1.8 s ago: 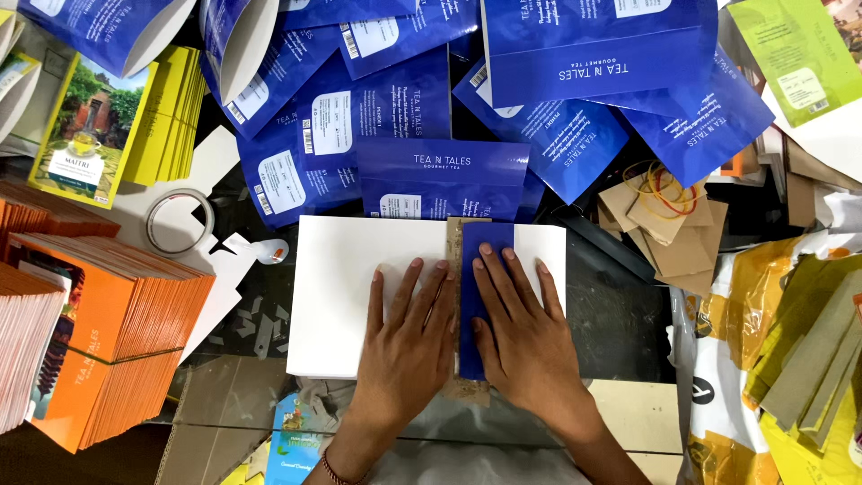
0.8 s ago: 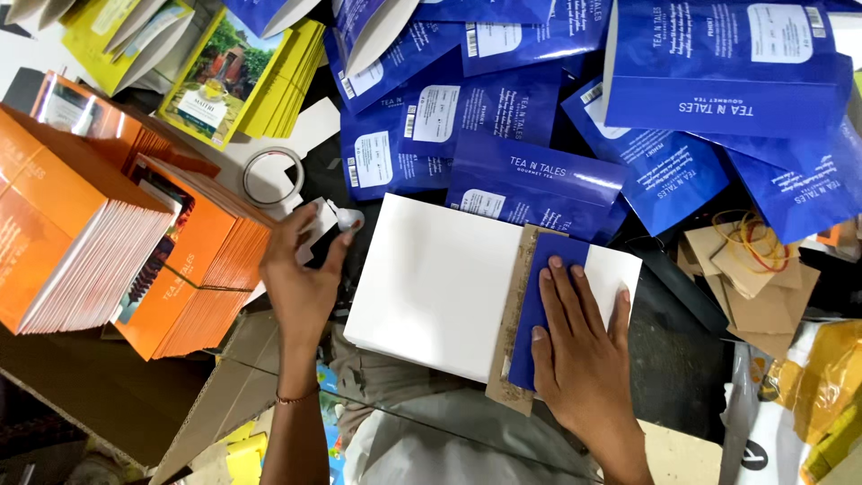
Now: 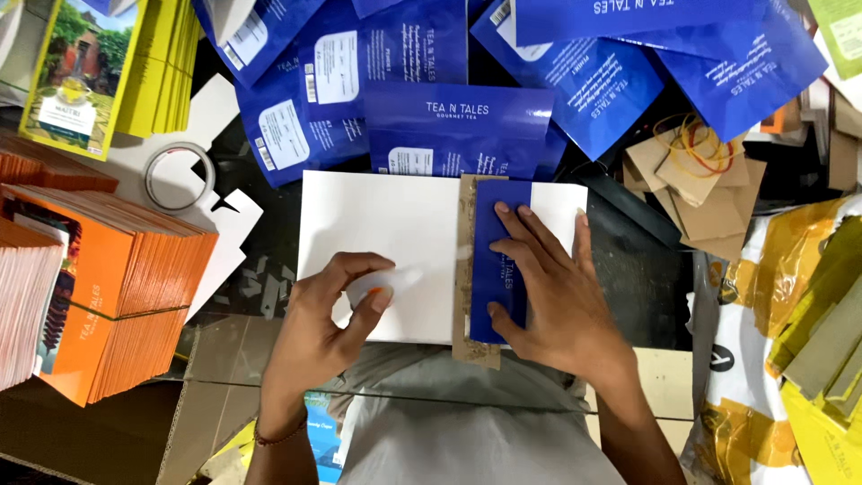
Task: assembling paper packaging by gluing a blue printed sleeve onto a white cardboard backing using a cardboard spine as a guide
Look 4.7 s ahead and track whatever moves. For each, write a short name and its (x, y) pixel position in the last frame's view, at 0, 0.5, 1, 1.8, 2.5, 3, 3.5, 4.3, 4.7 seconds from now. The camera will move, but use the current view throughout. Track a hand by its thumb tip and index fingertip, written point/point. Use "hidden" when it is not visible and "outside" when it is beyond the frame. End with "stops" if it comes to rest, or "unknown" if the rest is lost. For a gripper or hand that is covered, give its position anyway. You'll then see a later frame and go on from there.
small white glue bottle: (377, 287) (402, 317) (404, 315) (411, 217) (255, 197) (262, 205) (269, 208) stops
blue printed tea sleeve: (418, 259) (420, 257) (420, 257) (435, 263) (416, 264) (408, 265) (414, 262) (415, 263) (445, 260)
left hand: (385, 291)/(388, 271) (433, 313)/(429, 307) (436, 310)/(432, 309) (441, 209)/(435, 204) (256, 203)/(250, 185) (274, 207)/(259, 195) (266, 247)/(237, 217) (284, 275)/(308, 299) (413, 257)/(419, 161)
right hand: (490, 307)/(490, 251) (491, 311)/(498, 273) (489, 308)/(497, 274) (490, 310)/(499, 277) (491, 311)/(497, 272) (488, 307)/(488, 268) (488, 308)/(488, 266) (488, 305)/(493, 270) (491, 303)/(497, 270)

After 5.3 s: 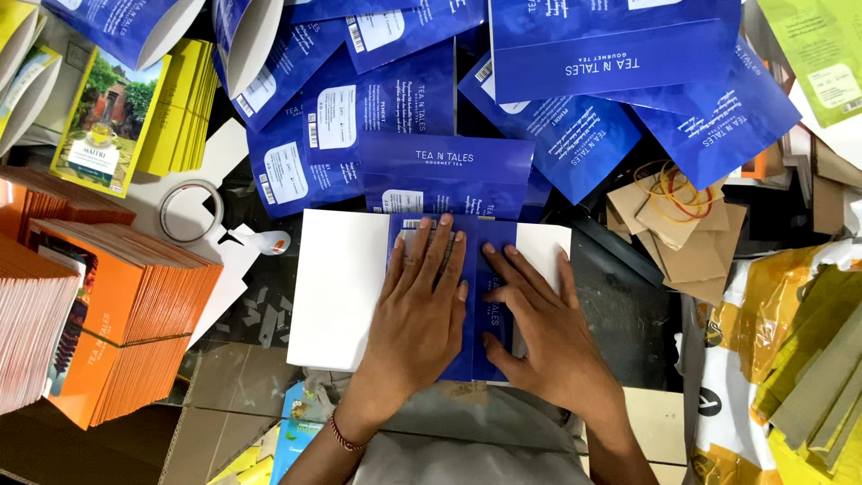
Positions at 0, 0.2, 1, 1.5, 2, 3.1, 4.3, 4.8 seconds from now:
brown cardboard guide strip: (465, 385) (465, 387) (462, 392) (461, 392) (470, 392) (476, 391) (468, 412) (468, 412)
blue printed tea sleeve: (448, 296) (449, 297) (448, 300) (448, 298) (450, 298) (451, 296) (443, 317) (407, 236)
left hand: (465, 286)/(464, 233) (463, 287)/(465, 235) (465, 286)/(466, 236) (473, 270)/(473, 221) (466, 309)/(475, 264) (476, 346)/(480, 305) (426, 247)/(417, 227) (312, 189)/(309, 196)
right hand: (485, 340)/(485, 309) (484, 338)/(486, 308) (482, 338)/(484, 308) (481, 337)/(482, 310) (485, 339)/(486, 309) (483, 333)/(485, 306) (499, 334)/(502, 291) (464, 355)/(534, 268)

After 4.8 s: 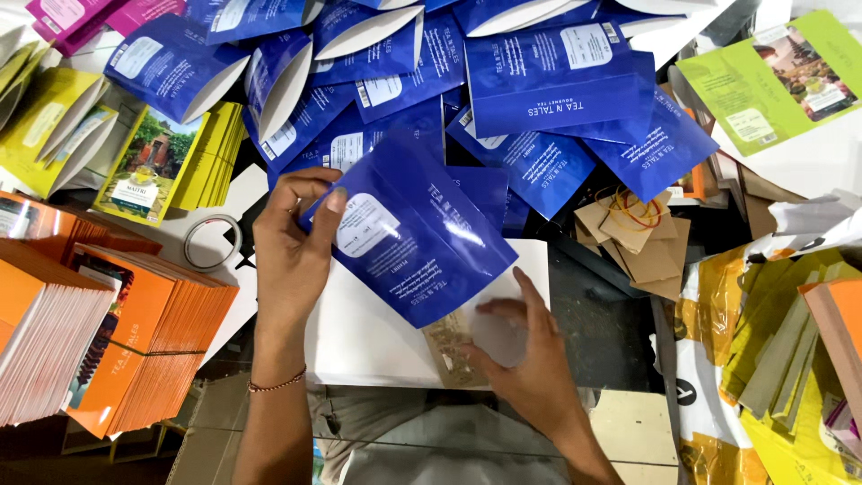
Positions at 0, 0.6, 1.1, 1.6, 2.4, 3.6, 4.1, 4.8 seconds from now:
brown cardboard guide strip: (451, 348) (462, 321) (461, 321) (461, 321) (457, 316) (475, 308) stops
blue printed tea sleeve: (411, 229) (268, 112) outside (653, 14) (586, 73) stops
blue printed tea sleeve: (397, 330) (397, 330) (397, 330) (397, 330) (397, 330) (425, 311) (430, 309) (415, 305)
left hand: (338, 192)/(334, 201) (223, 177)/(219, 189) outside (577, 12)/(581, 0) (527, 79)/(468, 20) (485, 308)/(469, 265) stops
right hand: (460, 348)/(516, 268) (503, 338)/(492, 325) (494, 338)/(495, 333) (498, 337)/(498, 333) (496, 334)/(497, 327) (514, 337)/(558, 289) (529, 337)/(561, 290) (516, 319)/(512, 265)

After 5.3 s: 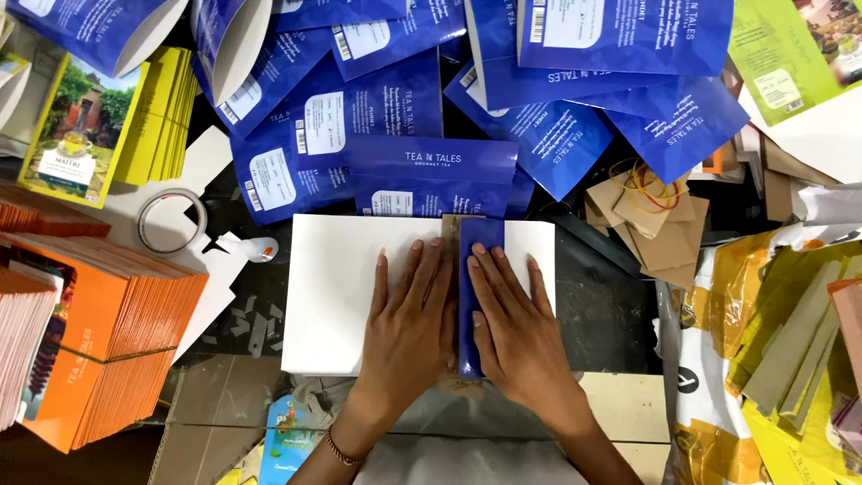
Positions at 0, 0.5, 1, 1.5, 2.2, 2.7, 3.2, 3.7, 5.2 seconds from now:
small white glue bottle: (260, 249) (260, 249) (260, 249) (260, 249) (260, 249) (307, 297) (381, 350) (385, 343) (277, 218)
brown cardboard guide strip: (454, 299) (448, 298) (448, 287) (449, 264) (447, 308) (443, 304) (443, 304) (442, 300) (444, 307)
left hand: (452, 299)/(453, 253) (446, 299)/(445, 253) (448, 300)/(449, 252) (451, 306)/(445, 249) (256, 263)/(204, 242) (325, 306)/(297, 266) (404, 348)/(404, 337) (411, 340)/(408, 333) (283, 237)/(274, 205)
right hand: (475, 313)/(469, 260) (471, 311)/(467, 258) (468, 311)/(466, 258) (469, 312)/(466, 259) (476, 318)/(461, 257) (477, 339)/(472, 284) (471, 320)/(473, 294) (467, 348)/(474, 292) (466, 345)/(471, 291)

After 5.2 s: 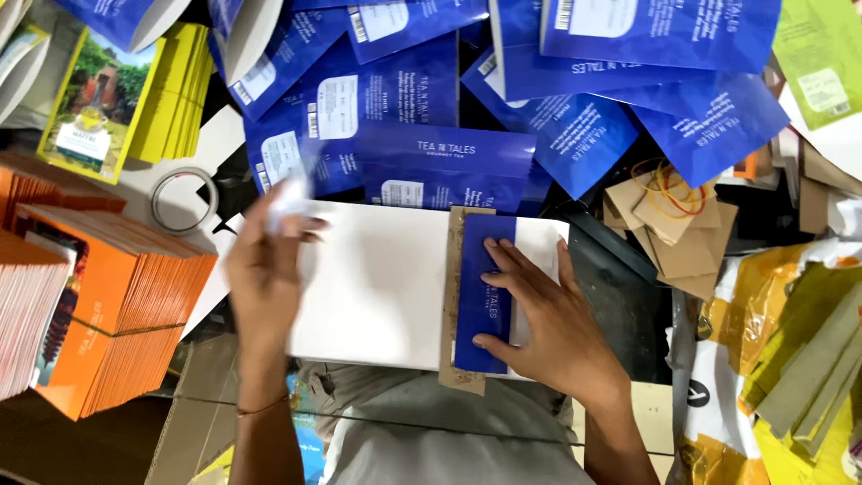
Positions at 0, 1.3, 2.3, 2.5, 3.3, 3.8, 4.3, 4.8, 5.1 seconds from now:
small white glue bottle: (290, 199) (274, 233) stops
brown cardboard guide strip: (453, 299) (454, 302) (452, 298) (456, 296) (464, 380) stops
blue printed tea sleeve: (408, 287) (402, 289) (416, 292) (439, 296) (450, 289) stops
left hand: (294, 220)/(286, 187) (257, 273)/(243, 249) (333, 261)/(355, 210) (429, 267)/(427, 197) (456, 266)/(463, 221) (454, 270)/(466, 224) (451, 299)/(473, 254) (449, 355)/(471, 316) (450, 376)/(468, 343)
right hand: (473, 339)/(481, 284) (480, 333)/(476, 278) (478, 335)/(479, 282) (478, 332)/(480, 271) (475, 335)/(484, 279) (477, 336)/(484, 271) (482, 337)/(486, 252) stops

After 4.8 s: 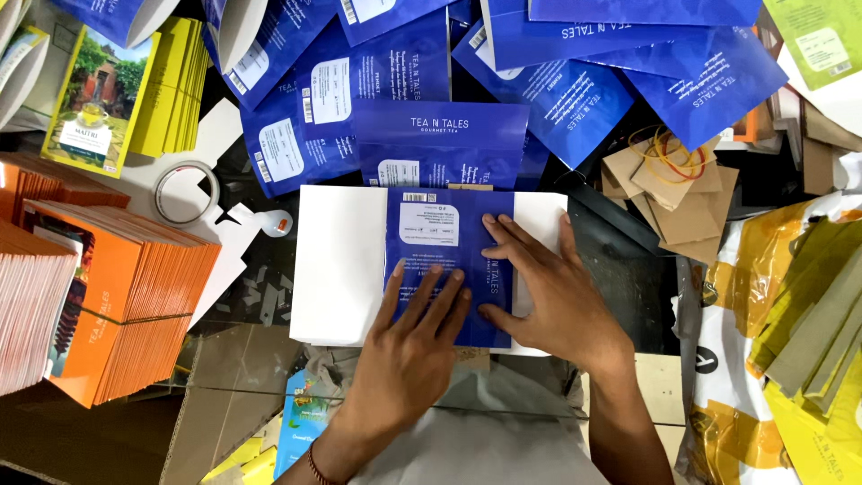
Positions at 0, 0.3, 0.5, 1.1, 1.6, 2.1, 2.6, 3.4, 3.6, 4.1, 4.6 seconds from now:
brown cardboard guide strip: (471, 358) (472, 356) (474, 358) (473, 356) (467, 359) (467, 361) (442, 164) (518, 308) (397, 153) (510, 327) (514, 314)
blue printed tea sleeve: (448, 267) (449, 266) (449, 267) (449, 265) (452, 268) (450, 271) (438, 257) (450, 238) (449, 236) (452, 247) (449, 231)
left hand: (450, 333)/(470, 292) (452, 354)/(469, 319) (454, 365)/(467, 333) (446, 342)/(463, 315) (448, 234)/(467, 211) (437, 212)/(450, 183) (400, 188)/(397, 184) (368, 190)/(376, 195) (364, 191)/(373, 194) (354, 196)/(366, 196) (350, 196)/(361, 195)
right hand: (481, 310)/(481, 234) (479, 309)/(483, 235) (478, 309)/(482, 238) (481, 311)/(485, 236) (478, 313)/(486, 260) (484, 314)/(485, 262) (528, 315)/(550, 292) (505, 317)/(539, 269) (519, 316)/(549, 277) (536, 308)/(547, 293) (499, 328)/(547, 290)

